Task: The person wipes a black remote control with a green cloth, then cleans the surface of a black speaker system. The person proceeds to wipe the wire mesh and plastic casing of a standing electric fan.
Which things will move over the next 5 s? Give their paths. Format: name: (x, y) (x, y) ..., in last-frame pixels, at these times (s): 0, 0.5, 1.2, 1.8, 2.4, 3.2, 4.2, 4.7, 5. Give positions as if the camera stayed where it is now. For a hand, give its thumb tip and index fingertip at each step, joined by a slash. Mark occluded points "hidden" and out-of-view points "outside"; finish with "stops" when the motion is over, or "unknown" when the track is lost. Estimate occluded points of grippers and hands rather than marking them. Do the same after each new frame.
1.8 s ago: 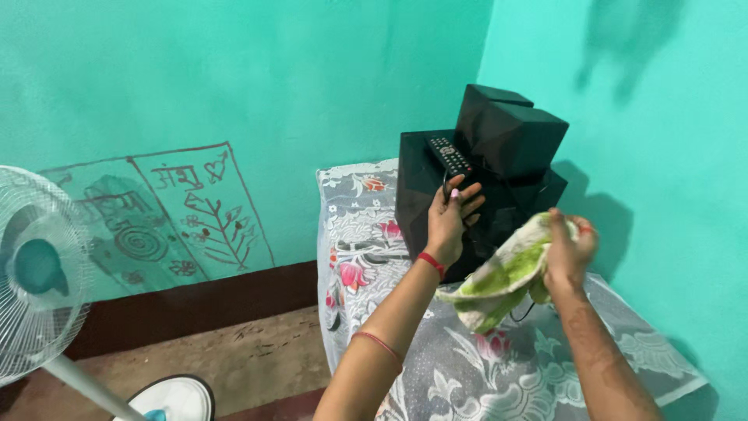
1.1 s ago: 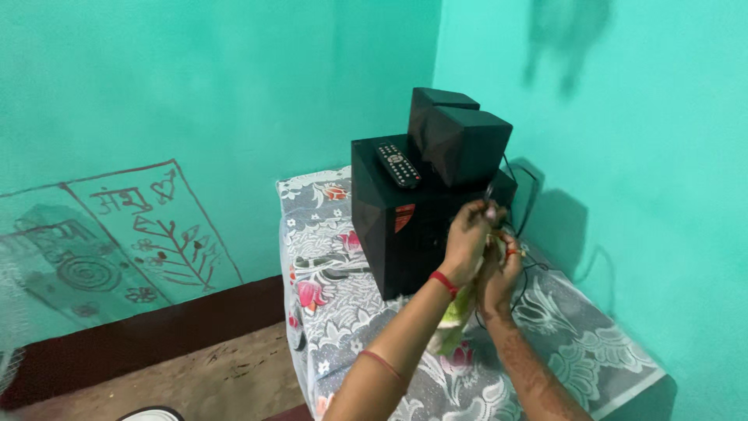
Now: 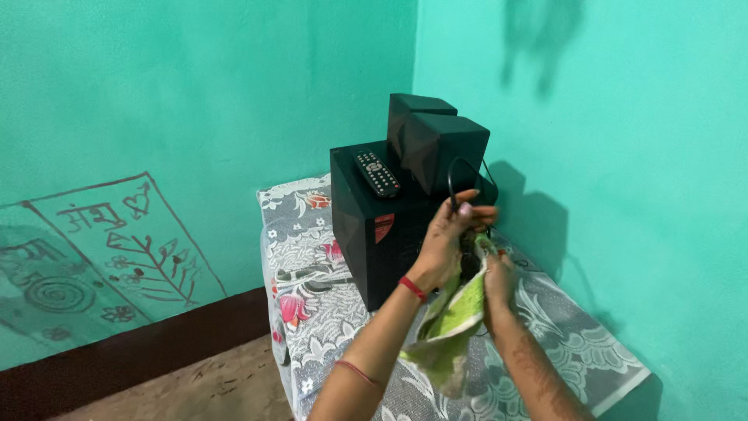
green and white striped cloth: (456, 318) (509, 265) (484, 289) (477, 281) (491, 312) (485, 296) (468, 317) (459, 310) (464, 313)
black power cord with plug: (462, 213) (460, 227) (455, 237) (450, 235) (448, 253) (479, 287) (469, 273) (463, 295) (455, 325)
left hand: (466, 211)/(473, 198) (473, 227)/(466, 228) (480, 240)/(483, 235) (465, 232)/(466, 221) (460, 265)/(464, 247) (466, 306)/(469, 294) (461, 257)/(470, 246) (463, 303)/(472, 289) (458, 344)/(475, 333)
right hand: (489, 251)/(482, 247) (576, 221)/(570, 222) (507, 216)/(497, 220) (494, 243)/(493, 223) (517, 255)/(502, 256) (504, 235)/(504, 239) (492, 285)/(483, 291) (478, 270)/(463, 272) (506, 278)/(505, 281)

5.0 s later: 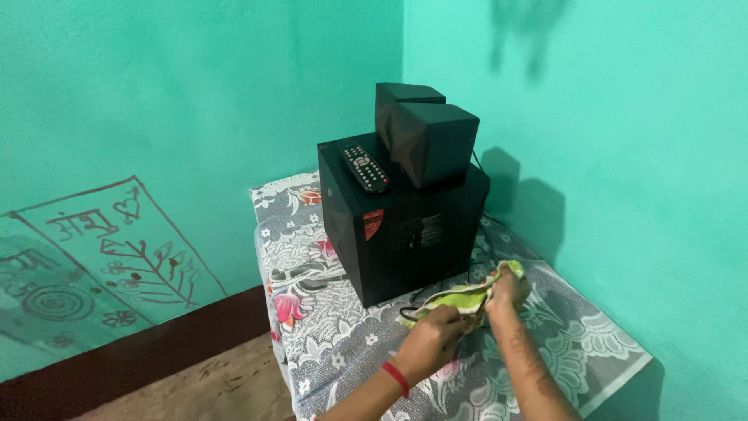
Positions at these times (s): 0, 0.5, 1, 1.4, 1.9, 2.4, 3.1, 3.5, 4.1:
green and white striped cloth: (465, 301) (457, 321) (447, 335) (482, 323) (475, 312) (468, 318) (461, 315) (475, 312) (490, 270)
black power cord with plug: (456, 313) (451, 318) (462, 299) (468, 303) (461, 313) (466, 322) (471, 299) (478, 277) (490, 292)
left hand: (458, 333)/(474, 321) (440, 269)/(446, 282) (463, 259)/(467, 266) (470, 298)/(471, 298) (453, 326)/(466, 325) (448, 279)/(454, 304) (479, 238)/(483, 243) (480, 273)/(483, 266) (479, 303)/(476, 300)
right hand: (507, 264)/(505, 267) (478, 263)/(480, 255) (472, 288)/(472, 282) (522, 278)/(509, 284) (493, 261)/(496, 258) (491, 256)/(494, 249) (489, 277)/(481, 271) (501, 242)/(503, 236) (523, 217)/(525, 214)

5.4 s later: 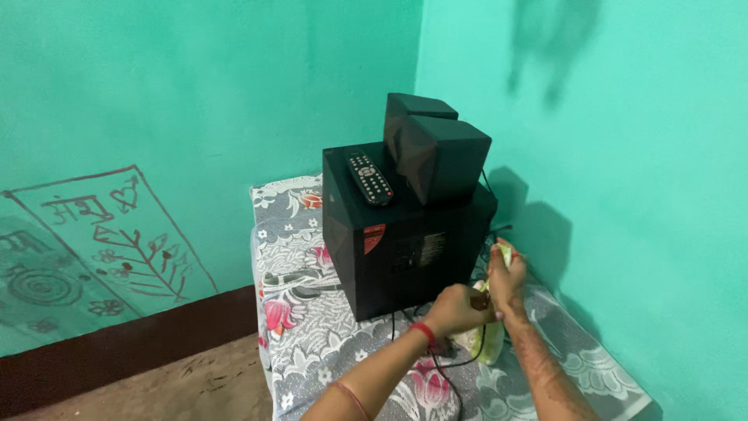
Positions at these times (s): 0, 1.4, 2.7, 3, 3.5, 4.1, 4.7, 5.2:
green and white striped cloth: (489, 322) (465, 330) (492, 365) (489, 362) (493, 365) (492, 353) (513, 302) (509, 299)
black power cord with plug: (482, 322) (475, 313) (472, 316) (445, 344) (437, 348) (482, 277) (509, 227) (519, 229)
left hand: (497, 316)/(485, 310) (472, 249)/(480, 242) (468, 233)/(476, 220) (466, 284)/(442, 242) (415, 358)/(418, 333) (470, 271)/(464, 265) (510, 253)/(504, 237) (497, 262)/(491, 238)
right hand: (498, 248)/(499, 245) (471, 278)/(473, 278) (460, 318)/(455, 304) (466, 296)/(461, 290) (469, 303)/(470, 301) (474, 291)/(498, 267) (501, 235)/(511, 220) (485, 248)/(488, 232)

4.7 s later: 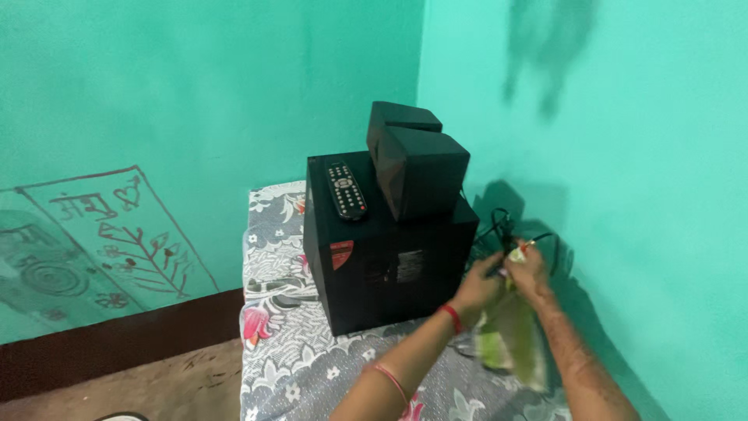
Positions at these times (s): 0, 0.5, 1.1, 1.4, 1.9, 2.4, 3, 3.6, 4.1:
green and white striped cloth: (511, 327) (508, 323) (518, 287) (505, 316) (378, 349) (289, 336) (183, 333) (88, 340) (58, 324)
black power cord with plug: (503, 251) (513, 254) (454, 316) (454, 316) (454, 316) (454, 316) hidden hidden hidden
left hand: (507, 276)/(504, 257) (490, 286)/(487, 260) (461, 273)/(457, 240) (398, 273)/(399, 247) (332, 276)/(335, 249) (266, 268)/(240, 226) (77, 292)/(49, 256) (4, 309)/outside (1, 301)/outside
right hand: (503, 254)/(515, 239) (486, 266)/(491, 249) (530, 220)/(565, 208) (544, 264)/(572, 248) (391, 294)/(398, 277) (288, 283)/(293, 265) (187, 276)/(189, 263) (81, 288)/(78, 275) (50, 277)/(49, 261)

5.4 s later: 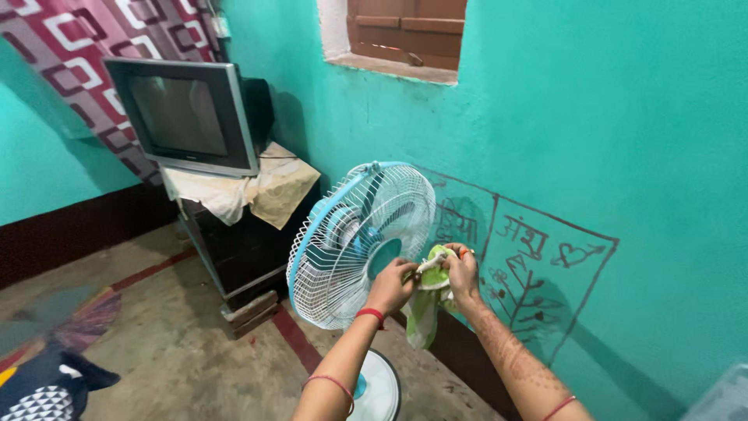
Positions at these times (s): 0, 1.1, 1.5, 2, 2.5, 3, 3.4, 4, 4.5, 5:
green and white striped cloth: (428, 295) (416, 292) (418, 298) (425, 290) (409, 287) (421, 264) (417, 243) (413, 224) (416, 209) (412, 208)
left hand: (417, 277)/(420, 266) (415, 255)/(424, 237) (395, 248)/(401, 232) (393, 248)/(394, 238) (404, 223)/(397, 222) (405, 218)/(401, 212) (381, 182)/(351, 160) (360, 179)/(351, 175) (359, 179)/(351, 173) (361, 188)/(354, 177)
right hand: (448, 261)/(444, 248) (420, 265)/(411, 233) (401, 264)/(401, 264) (408, 260)/(406, 256) (406, 243)/(391, 233) (419, 207)/(404, 211) (411, 198)/(412, 189) (410, 187)/(403, 172) (391, 184)/(382, 177) (388, 170)/(381, 168)

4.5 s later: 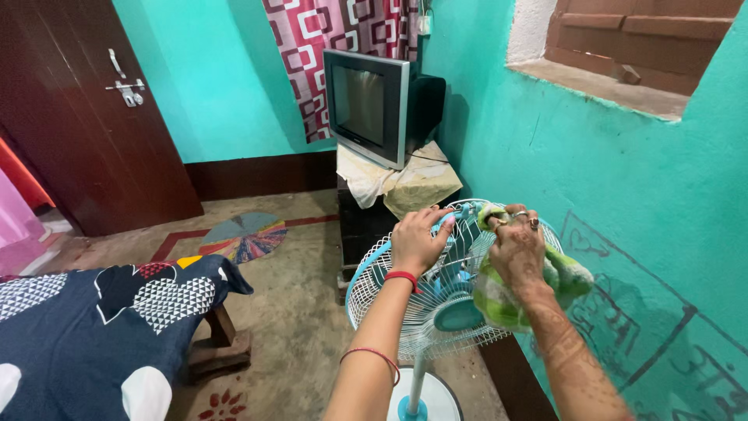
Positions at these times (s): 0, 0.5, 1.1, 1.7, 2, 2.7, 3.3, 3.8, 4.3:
green and white striped cloth: (520, 278) (517, 273) (510, 272) (526, 266) (529, 265) (534, 258) (505, 209) (526, 216) (553, 232)
left hand: (453, 220)/(450, 209) (454, 230)/(451, 214) (453, 230)/(450, 212) (511, 246)/(488, 197) (518, 277)/(516, 242) (518, 256)/(515, 216) (502, 241)/(471, 210) (482, 218)/(465, 213) (482, 215)/(465, 213)
right hand: (498, 236)/(491, 223) (503, 217)/(495, 211) (512, 215)/(506, 210) (547, 211)/(545, 204) (578, 201)/(578, 198) (534, 248)/(559, 212) (508, 226)/(488, 202) (532, 238)/(519, 211) (550, 243)/(545, 217)

